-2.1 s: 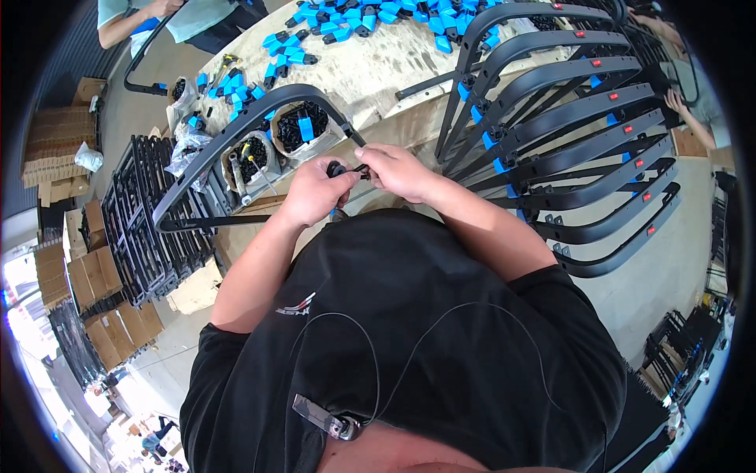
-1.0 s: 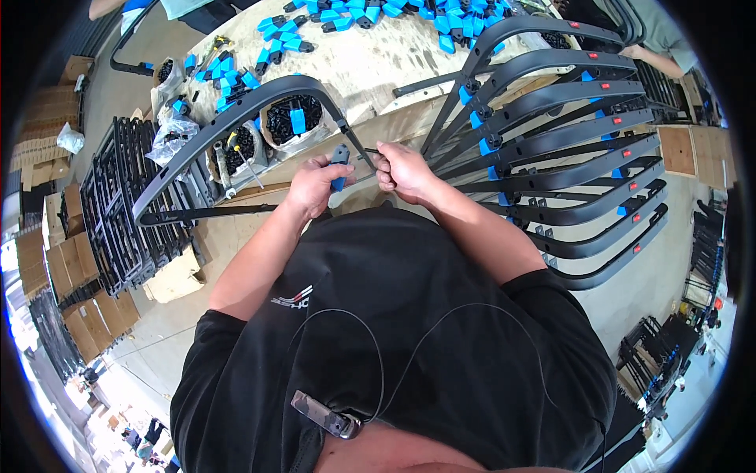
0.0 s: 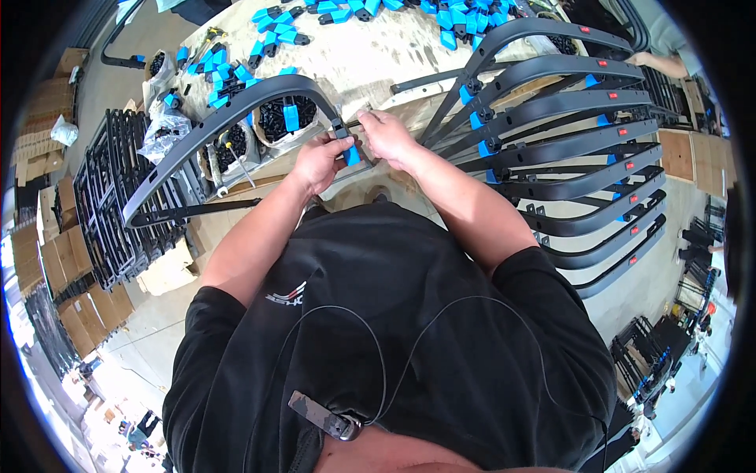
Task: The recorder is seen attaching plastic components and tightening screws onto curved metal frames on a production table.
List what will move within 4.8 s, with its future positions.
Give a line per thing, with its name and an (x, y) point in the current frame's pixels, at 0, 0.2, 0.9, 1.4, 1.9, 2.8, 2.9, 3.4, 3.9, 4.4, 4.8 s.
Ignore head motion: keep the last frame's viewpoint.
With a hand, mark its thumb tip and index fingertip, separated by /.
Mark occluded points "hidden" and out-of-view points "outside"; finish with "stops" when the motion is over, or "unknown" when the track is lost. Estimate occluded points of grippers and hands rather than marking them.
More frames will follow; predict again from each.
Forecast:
blue and black plastic latch: (348, 148) (348, 147) (348, 144) (346, 140) (343, 135) stops
left hand: (350, 139)/(352, 137) (350, 141)/(351, 135) (351, 143)/(352, 135) (350, 143)/(355, 141) (351, 155)/(353, 139) (333, 134)/(332, 137) (325, 125)/(330, 136) stops
right hand: (359, 112)/(359, 128) (352, 108)/(350, 123) (351, 109)/(348, 124) (346, 109)/(345, 129) (363, 107)/(333, 137) (347, 133)/(350, 132) (342, 131)/(351, 125) stops

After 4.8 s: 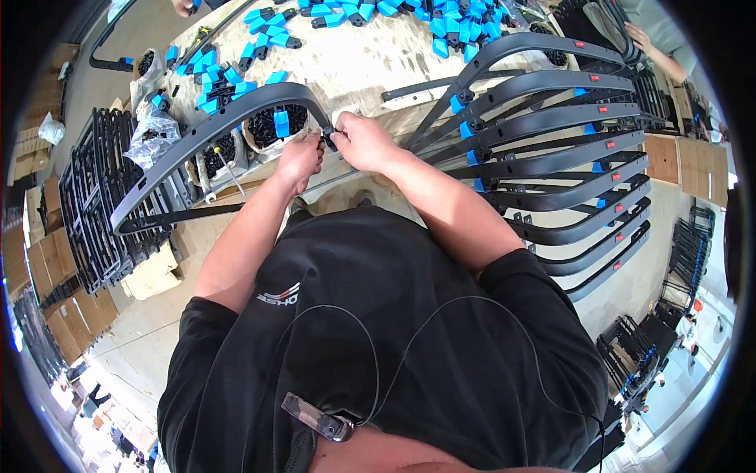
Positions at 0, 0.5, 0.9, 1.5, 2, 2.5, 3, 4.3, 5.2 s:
left hand: (319, 132)/(323, 145) (318, 133)/(320, 149) (319, 133)/(321, 144) (321, 145)/(317, 141) (320, 134)/(323, 148) (323, 143)/(317, 141) (316, 130)/(321, 147) (312, 127)/(317, 137) (286, 115)/(267, 120)
right hand: (335, 138)/(342, 133) (335, 138)/(342, 133) (335, 137)/(342, 133) (335, 137)/(343, 133) (335, 137)/(342, 133) (335, 137)/(342, 133) (336, 138)/(344, 133) (336, 137)/(344, 132) (347, 172)/(358, 174)

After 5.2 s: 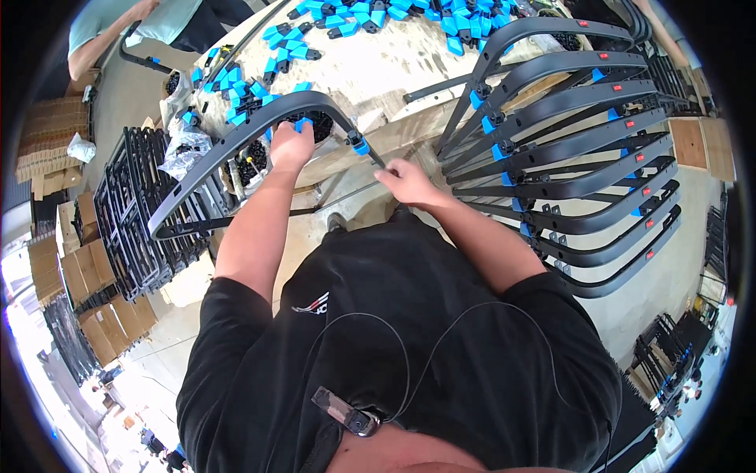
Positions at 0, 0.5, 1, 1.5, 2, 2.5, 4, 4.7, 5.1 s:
blue and black plastic latch: (301, 124) (291, 203) (201, 260) (225, 234) (220, 235) (217, 236) (209, 239) stops
small black bolt: hidden hidden (212, 262) (211, 240) (211, 235) hidden hidden hidden hidden
left hand: (312, 125)/(295, 131) (282, 212)/(288, 205) (214, 270)/(212, 261) (207, 241)/(207, 240) (206, 229)/(211, 235) (216, 245)/(211, 228) (209, 236)/(213, 237) stops
right hand: (375, 174)/(387, 176) (285, 196)/(281, 204) (207, 240)/(200, 255) (227, 252)/(239, 235) (222, 248)/(231, 229) (222, 245)/(228, 234) (220, 227)/(221, 224) (216, 219)/(226, 227) (219, 225)/(223, 228)

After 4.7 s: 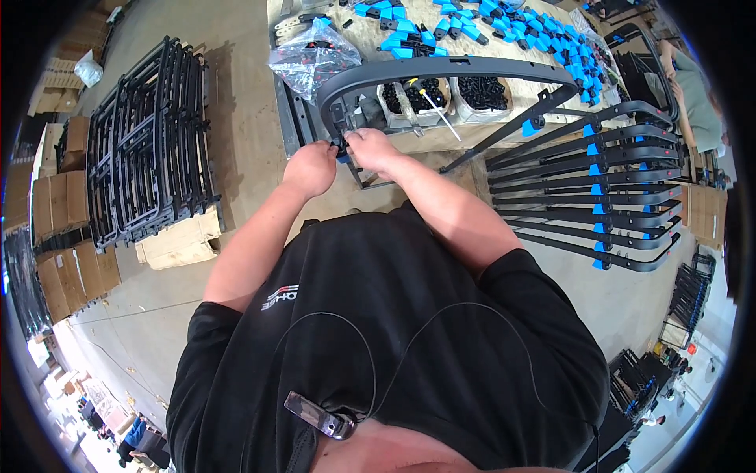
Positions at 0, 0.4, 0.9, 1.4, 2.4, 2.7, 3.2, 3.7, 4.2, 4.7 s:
yellow and black T-handle hex key: (430, 101) (430, 101) (430, 101) (430, 101) (430, 101) (430, 101) (430, 101) (417, 91) (371, 155) (303, 162)
silver ratchet wrench: (405, 105) (405, 105) (405, 105) (405, 105) (405, 105) (405, 105) (404, 131) (403, 159) (401, 190) (388, 168)
left hand: (335, 149)/(327, 155) (334, 149)/(327, 157) (334, 150)/(327, 157) (333, 149)/(327, 156) (333, 150)/(326, 156) (332, 149)/(326, 155) (334, 149)/(328, 155) (336, 147)/(329, 154) (363, 165)/(356, 154) (305, 157)/(308, 158)
right hand: (347, 134)/(349, 150) (346, 143)/(347, 149) (348, 145)/(346, 143) (344, 136)/(348, 154) (345, 136)/(346, 146) (346, 135)/(347, 144) (365, 111)/(380, 108) (420, 103)/(432, 87) (382, 170)/(381, 173) (376, 181)/(378, 174)

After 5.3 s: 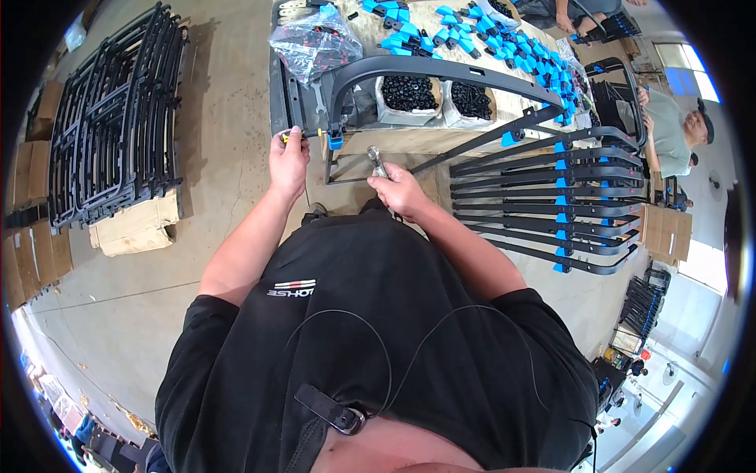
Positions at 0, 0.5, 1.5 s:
silver ratchet wrench: (382, 175) (384, 176) (335, 180)
right hand: (370, 181)/(374, 183) (373, 183)/(378, 186) (332, 149)/(333, 154)

